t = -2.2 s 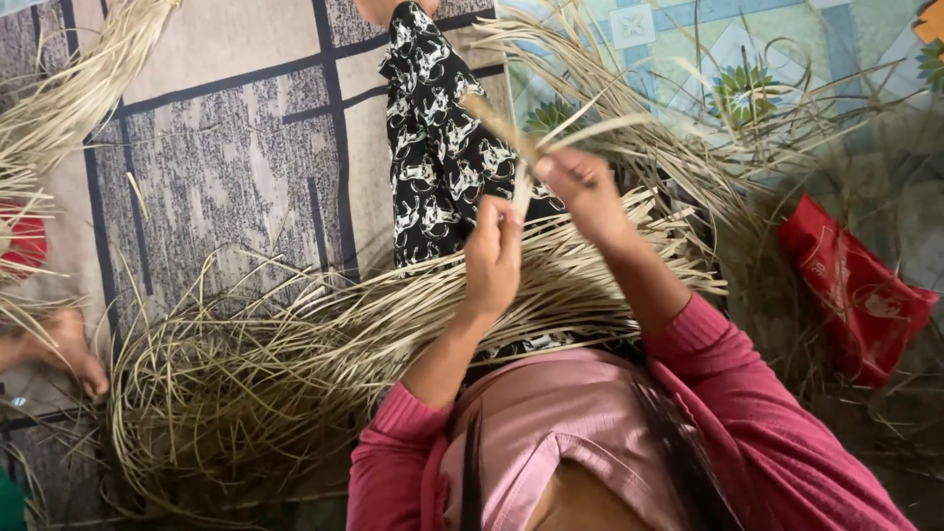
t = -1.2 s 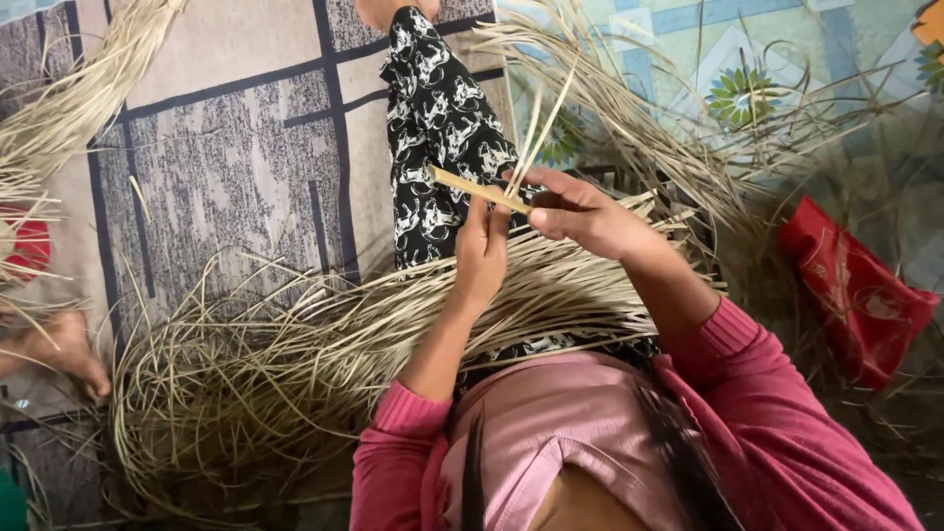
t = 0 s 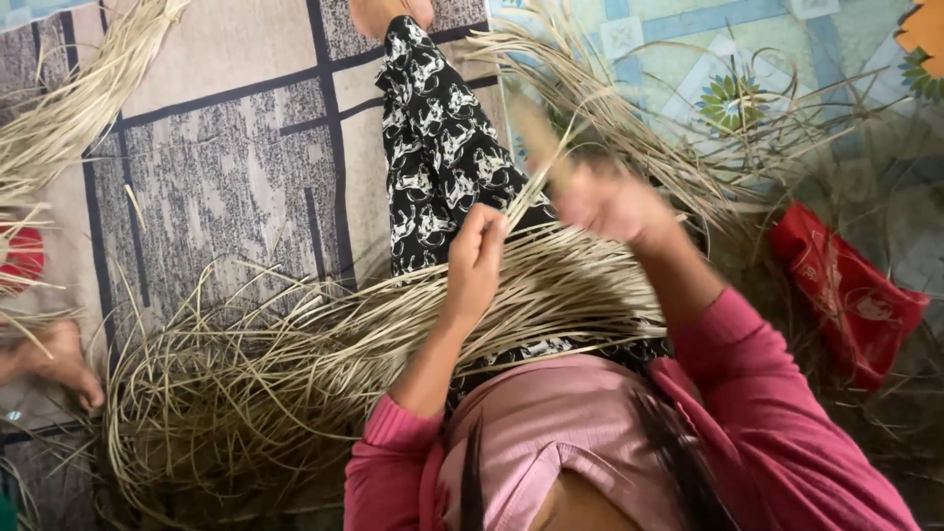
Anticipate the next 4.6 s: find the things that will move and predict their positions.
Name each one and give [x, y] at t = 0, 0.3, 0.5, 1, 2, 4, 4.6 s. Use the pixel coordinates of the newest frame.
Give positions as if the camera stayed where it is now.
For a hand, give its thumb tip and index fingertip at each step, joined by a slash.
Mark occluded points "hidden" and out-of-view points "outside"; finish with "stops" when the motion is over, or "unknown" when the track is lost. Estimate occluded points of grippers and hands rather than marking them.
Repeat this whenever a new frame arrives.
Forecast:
flat bamboo scraper stick: [543, 145] [476, 191] [479, 187] [628, 80] [647, 124] [585, 99] [506, 153]
small bunch of dried leaf strips: [537, 180] [591, 176] [605, 186] [525, 139] [637, 139] [540, 112] [544, 134]
left hand: [502, 222]/[507, 233] [512, 219]/[512, 222] [516, 224]/[519, 229] [492, 207]/[500, 214] [516, 255]/[523, 255] [493, 159]/[497, 176] [512, 184]/[510, 190]
right hand: [569, 158]/[556, 176] [518, 216]/[516, 225] [519, 211]/[512, 194] [647, 104]/[638, 109] [664, 142]/[627, 130] [625, 166]/[593, 139] [539, 197]/[527, 160]

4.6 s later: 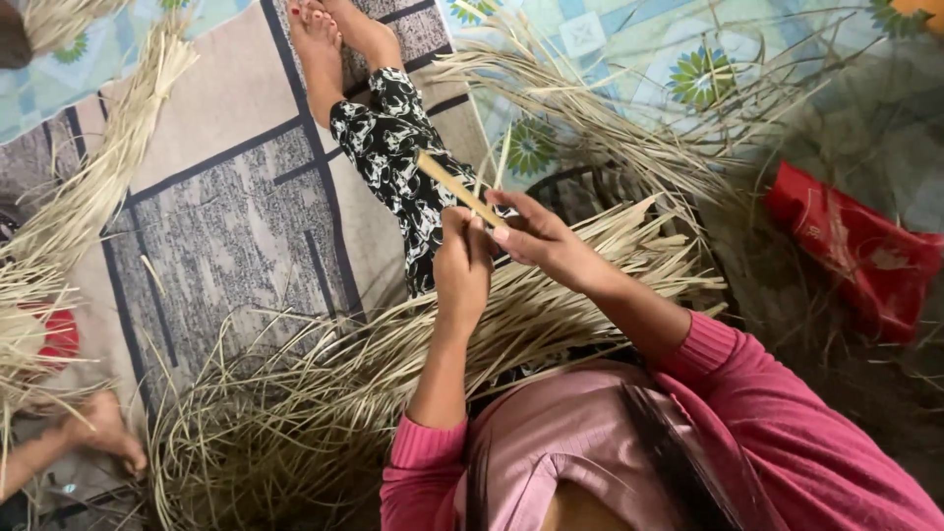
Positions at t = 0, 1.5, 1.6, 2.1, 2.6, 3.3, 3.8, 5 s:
flat bamboo scraper stick: [462, 193] [466, 185] [462, 200] [467, 187] [472, 173] [454, 186] [488, 111] [460, 168]
small bunch of dried leaf strips: [496, 170] [491, 159] [502, 156] [532, 162] [514, 142] [533, 152] [530, 157] [513, 141]
left hand: [473, 221]/[475, 225] [488, 227]/[496, 220] [492, 227]/[501, 217] [493, 213]/[503, 236] [493, 216]/[503, 212] [492, 224]/[511, 214] [512, 244]/[526, 263] [491, 202]/[503, 217]
right hand: [499, 231]/[485, 195] [509, 219]/[492, 207] [506, 226]/[487, 211] [509, 220]/[494, 210] [515, 211]/[488, 202] [493, 205]/[483, 195] [524, 140]/[518, 124] [513, 191]/[507, 182]

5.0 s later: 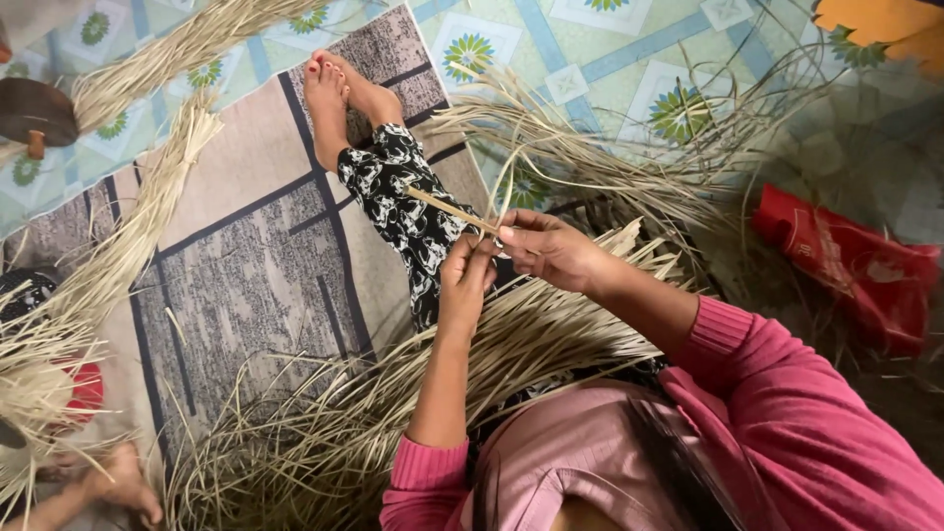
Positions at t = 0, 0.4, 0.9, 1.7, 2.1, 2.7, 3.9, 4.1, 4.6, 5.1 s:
flat bamboo scraper stick: [454, 211] [586, 110] [524, 166] [474, 232] [515, 151] outside [469, 215] [471, 223] [461, 182] [574, 72]
small bunch of dried leaf strips: [501, 186] [501, 207] [491, 195] [525, 203] [526, 203] [599, 141] [531, 187] [540, 192] [515, 212] [538, 203]
left hand: [483, 241]/[494, 254] [481, 251]/[497, 265] [482, 239]/[499, 247] [493, 258]/[500, 263] [511, 262]/[522, 270] [467, 275]/[472, 277] [503, 241]/[510, 263] [500, 243]/[511, 260] [502, 250]/[517, 264] [471, 308]/[488, 318]
right hand: [503, 231]/[497, 222] [589, 113]/[583, 130] [535, 212]/[526, 204] [508, 255]/[488, 237] [543, 182]/[537, 172] outside [520, 231]/[498, 215] [518, 240]/[503, 235] [499, 212]/[494, 211] [597, 105]/[592, 98]

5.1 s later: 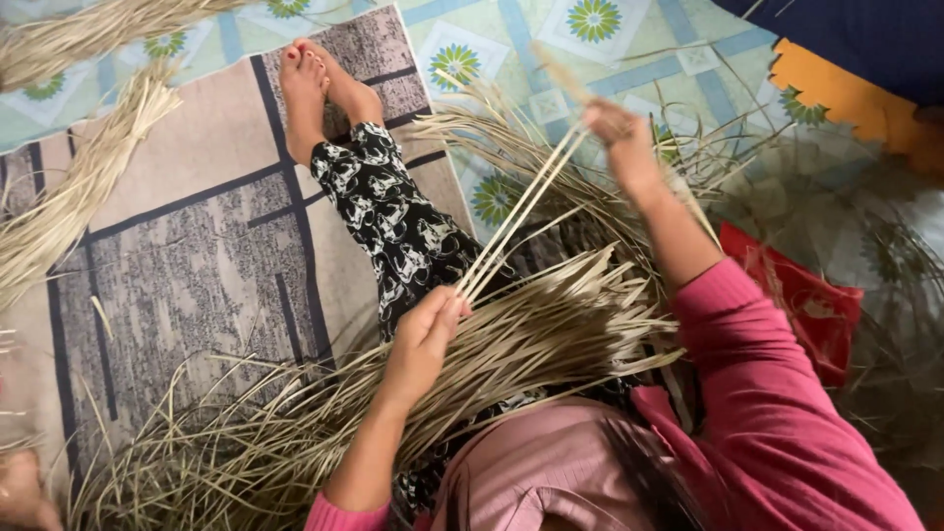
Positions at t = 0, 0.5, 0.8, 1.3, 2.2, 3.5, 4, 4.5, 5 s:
flat bamboo scraper stick: [566, 81] [597, 137] [556, 176] [441, 189] [408, 206] [390, 223] [417, 199] [572, 36] [408, 226]
small bunch of dried leaf strips: [527, 204] [480, 190] [496, 191] [481, 212] [499, 189] [433, 260] [439, 252] [479, 239] [433, 260]
left hand: [457, 304]/[473, 315] [446, 249]/[455, 250] [438, 237]/[447, 224] [435, 237]/[441, 233] [447, 264]/[458, 250] [431, 285]/[431, 277] [457, 289]/[458, 289] [449, 310]/[459, 324] [435, 289]/[438, 276]
right hand: [586, 115]/[581, 108] [617, 132]/[602, 167] [545, 214]/[541, 222] [447, 213]/[472, 243] [430, 234]/[452, 233] [407, 253]/[435, 246] [407, 233]/[446, 223] [571, 67]/[595, 73] [415, 257]/[444, 254]

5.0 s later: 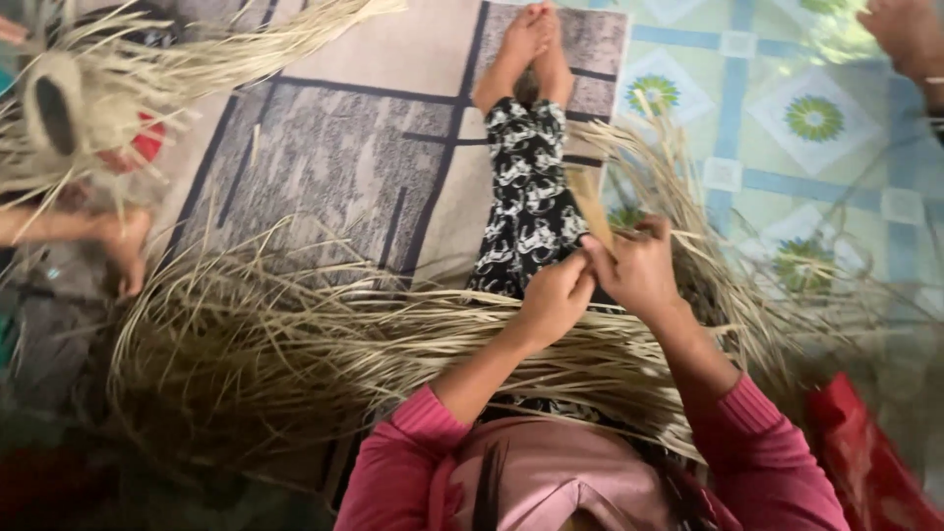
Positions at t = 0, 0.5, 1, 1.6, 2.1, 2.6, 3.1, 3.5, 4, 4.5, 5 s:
flat bamboo scraper stick: [593, 214] [849, 141] [610, 206] [740, 180] [686, 179] [631, 178] [868, 155] [612, 188] [599, 194] [603, 219] [630, 262]
small bunch of dried leaf strips: [597, 254] [712, 249] [625, 264] [665, 270] [696, 142] [616, 226] [614, 220] [627, 237] [683, 243] [692, 252] [720, 272]
left hand: [587, 278]/[594, 269] [601, 306]/[598, 321] [610, 282]/[616, 291] [607, 306]/[601, 328] [563, 218]/[568, 223] [606, 246]/[606, 256] [585, 235]/[584, 237] [610, 233]/[610, 236] [595, 259]/[595, 250] [584, 270]/[587, 268] [629, 318]/[615, 314]
right hand: [582, 242]/[604, 256] [818, 154]/[831, 191] [601, 247]/[615, 267] [708, 205]/[732, 238] unknown

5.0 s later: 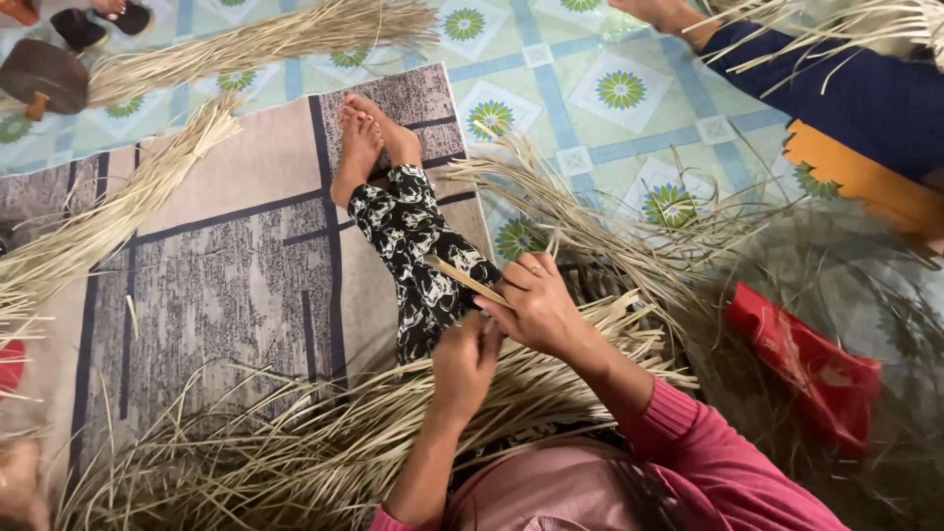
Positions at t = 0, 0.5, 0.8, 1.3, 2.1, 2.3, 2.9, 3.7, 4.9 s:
flat bamboo scraper stick: [469, 282] [484, 296] [493, 286] [650, 143] [444, 309] [446, 306] [444, 296] [445, 295] [678, 88]
small bunch of dried leaf strips: [549, 251] [563, 258] [557, 264] [560, 245] [532, 249] [533, 260] [524, 274] [521, 272] [572, 257]
left hand: [502, 326]/[491, 327] [516, 338]/[510, 344] [515, 342]/[520, 358] [496, 327]/[500, 342] [476, 353]/[483, 356] [478, 354]/[484, 353] [478, 342]/[483, 329] [477, 343]/[482, 329] [486, 350]/[491, 364]
right hand: [476, 303]/[499, 295] [493, 316]/[513, 309] [496, 308]/[513, 305] [647, 151]/[654, 166] [460, 327]/[481, 320] [459, 324]/[478, 317] [455, 318]/[475, 315] [455, 318]/[475, 317] [669, 123]/[680, 136]

